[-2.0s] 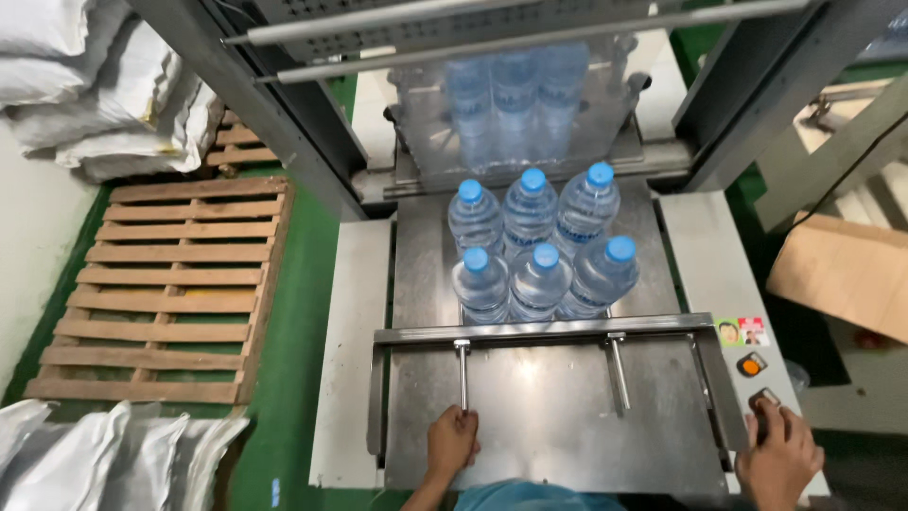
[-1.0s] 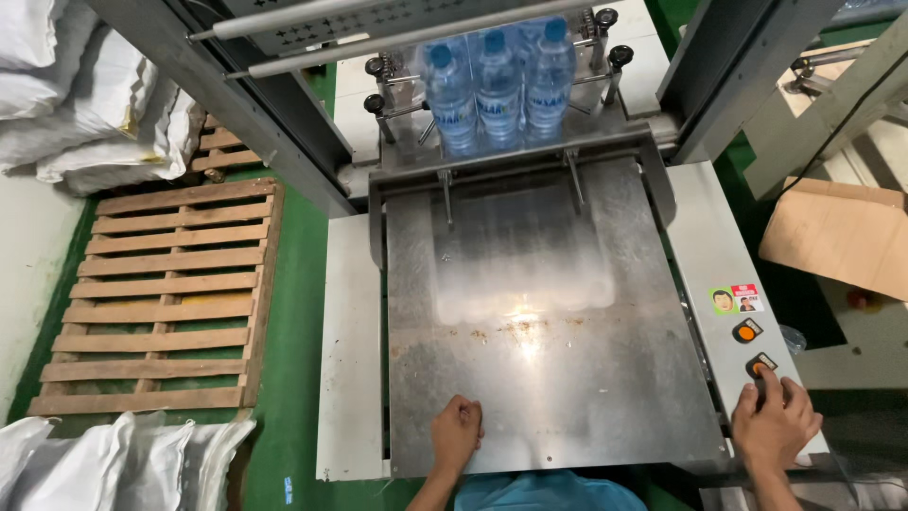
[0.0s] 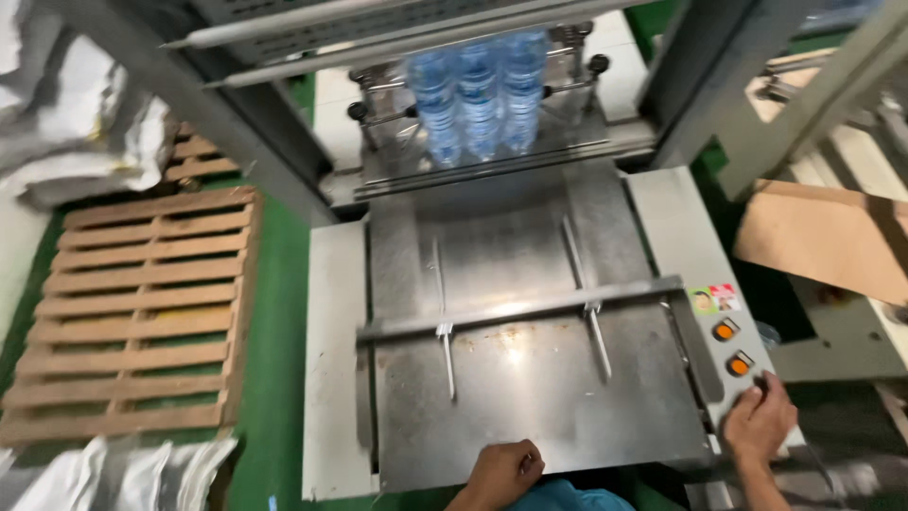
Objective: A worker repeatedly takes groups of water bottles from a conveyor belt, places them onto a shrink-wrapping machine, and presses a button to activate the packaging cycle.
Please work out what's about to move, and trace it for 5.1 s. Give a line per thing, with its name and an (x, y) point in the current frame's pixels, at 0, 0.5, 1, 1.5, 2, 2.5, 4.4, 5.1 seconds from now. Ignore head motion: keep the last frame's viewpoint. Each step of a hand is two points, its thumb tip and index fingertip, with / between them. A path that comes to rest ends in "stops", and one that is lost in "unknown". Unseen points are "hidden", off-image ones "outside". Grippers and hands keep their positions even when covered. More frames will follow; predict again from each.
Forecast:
three blue-capped water bottles: hidden hidden hidden hidden outside outside outside (534, 231)
left hand: (543, 470)/(538, 471) (633, 473)/(636, 472) outside outside outside outside (874, 468)/(816, 347) (514, 271)/(451, 256)
right hand: (758, 390)/(769, 371) outside outside outside unknown

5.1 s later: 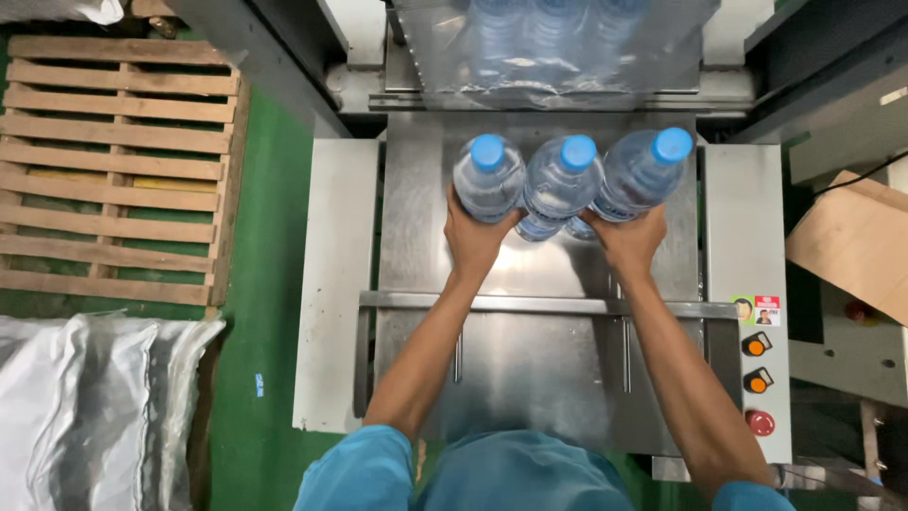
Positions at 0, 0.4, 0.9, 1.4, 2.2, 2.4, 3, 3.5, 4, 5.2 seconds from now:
three blue-capped water bottles: hidden hidden hidden outside outside outside outside (755, 360) (582, 259) (541, 249)
left hand: (524, 218)/(453, 184) (515, 226)/(445, 184) (654, 376)/(658, 355) outside outside outside outside (638, 361)/(584, 279) (525, 293)/(470, 232) (651, 403)/(654, 366)
right hand: (577, 223)/(638, 189) (579, 248)/(653, 201) outside outside outside outside outside (722, 368)/(796, 346) (581, 286)/(618, 265) (708, 395)/(734, 378)

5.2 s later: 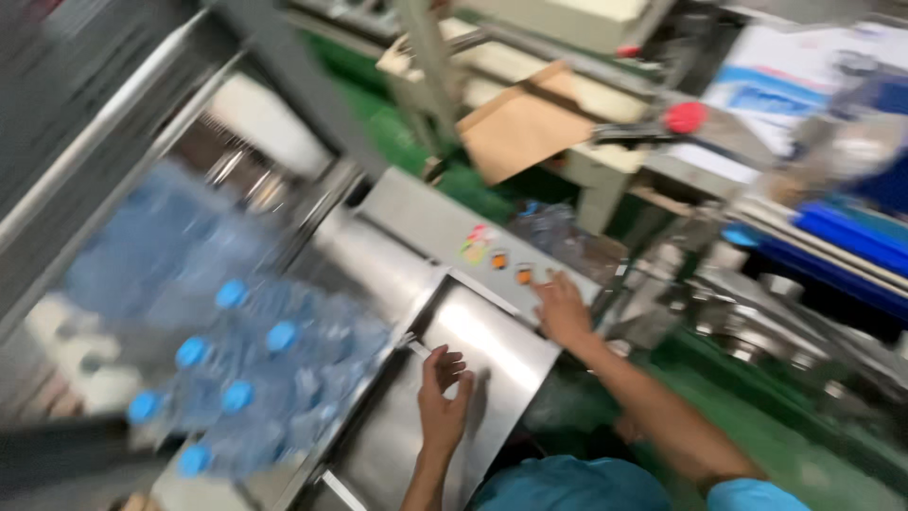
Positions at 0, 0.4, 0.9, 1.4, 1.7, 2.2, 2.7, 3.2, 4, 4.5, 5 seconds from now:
three blue-capped water bottles: hidden outside outside outside outside outside (514, 251) (250, 341) (227, 368) stops
left hand: (469, 380)/(450, 357) (593, 343)/(591, 322) (867, 347)/(869, 320) outside outside outside/(876, 140) (486, 335)/(417, 272) (289, 385)/(219, 394) (282, 394)/(223, 411) (482, 350)/(477, 339) (756, 310)/(757, 289)
right hand: (535, 313)/(531, 287) (678, 445)/(670, 414) outside outside outside outside (610, 262)/(622, 191) (333, 321)/(332, 269) (349, 339)/(351, 277) (635, 385)/(643, 344) outside

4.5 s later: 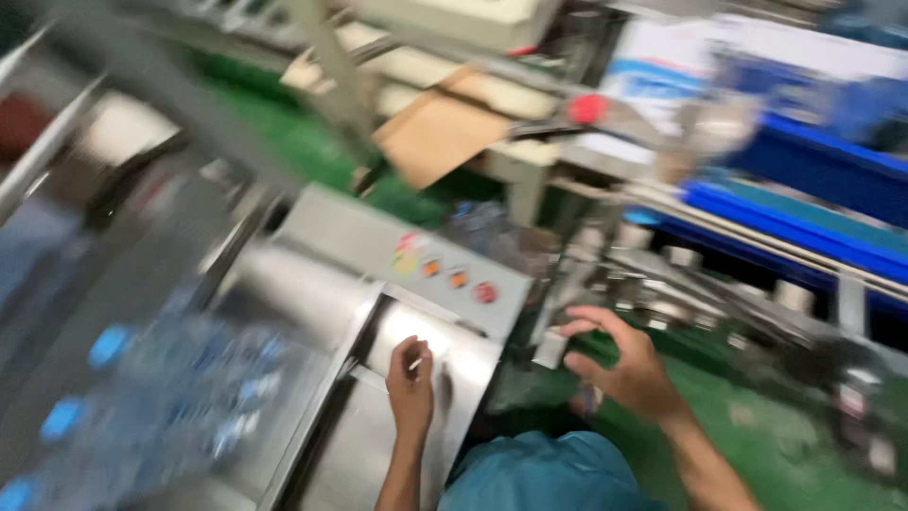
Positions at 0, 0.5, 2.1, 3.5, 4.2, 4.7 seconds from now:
three blue-capped water bottles: hidden outside (568, 277) outside outside hidden
left hand: (423, 362)/(417, 351) (658, 268)/(656, 250) (523, 332)/(422, 268) outside (454, 448)/(442, 425) (522, 404)/(523, 384)
right hand: (569, 363)/(570, 322) outside (624, 271)/(675, 178) (419, 302)/(414, 279) (455, 338)/(452, 310) (577, 464)/(566, 437)

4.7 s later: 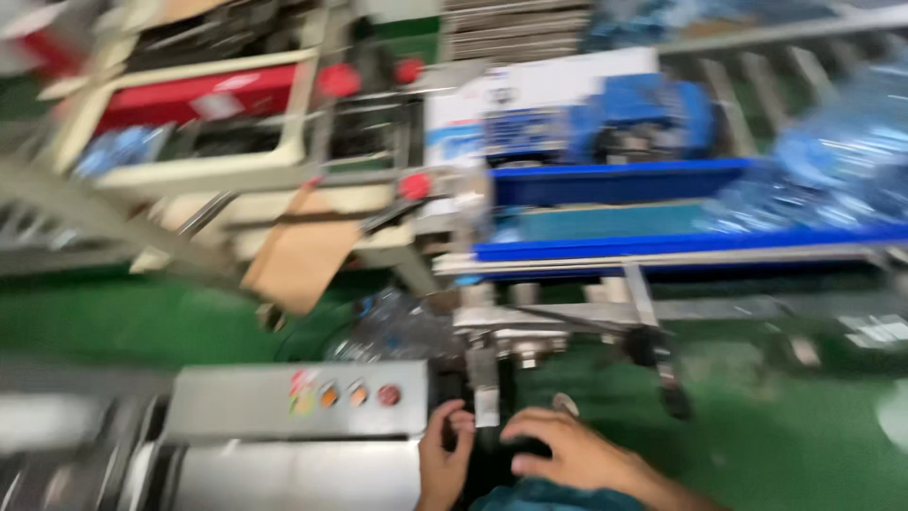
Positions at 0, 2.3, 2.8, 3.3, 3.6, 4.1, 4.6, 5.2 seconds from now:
three blue-capped water bottles: (830, 163) (301, 419) outside outside outside stops
three blue-capped water bottles: hidden hidden hidden hidden hidden hidden (777, 200) (764, 186)
left hand: (466, 434)/(461, 414) (296, 489)/(203, 446) outside outside outside (403, 467)/(390, 455) (551, 311)/(540, 285) (649, 255)/(595, 190)
right hand: (515, 467)/(502, 446) (458, 344)/(430, 295) outside/(214, 504) outside outside/(208, 508) (492, 459)/(471, 422) (775, 477)/(719, 428) (797, 227)/(872, 197)

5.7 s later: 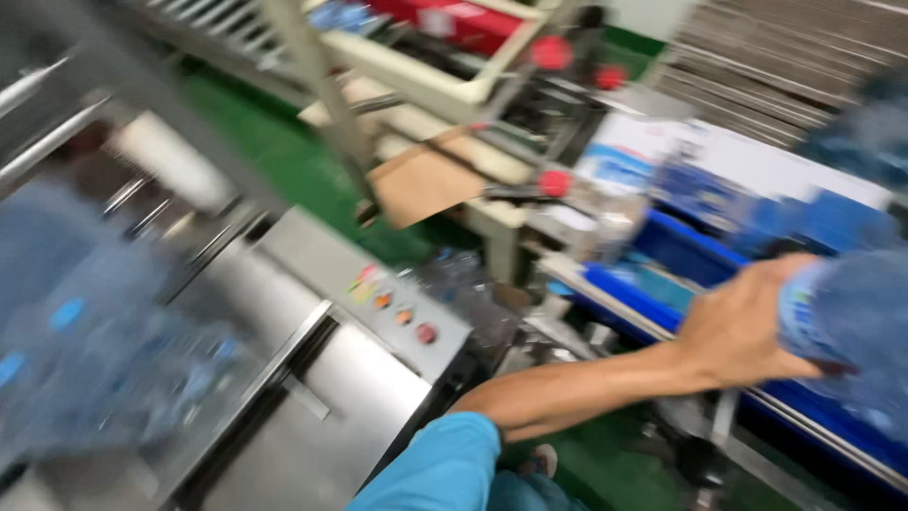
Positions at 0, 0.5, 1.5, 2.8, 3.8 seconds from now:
three blue-capped water bottles: (858, 326) (480, 326) (223, 424) (132, 408) hidden
left hand: (845, 380)/(830, 272) (417, 388)/(364, 313) (233, 462)/(189, 471) (373, 467)/(371, 493) (607, 356)/(612, 345)

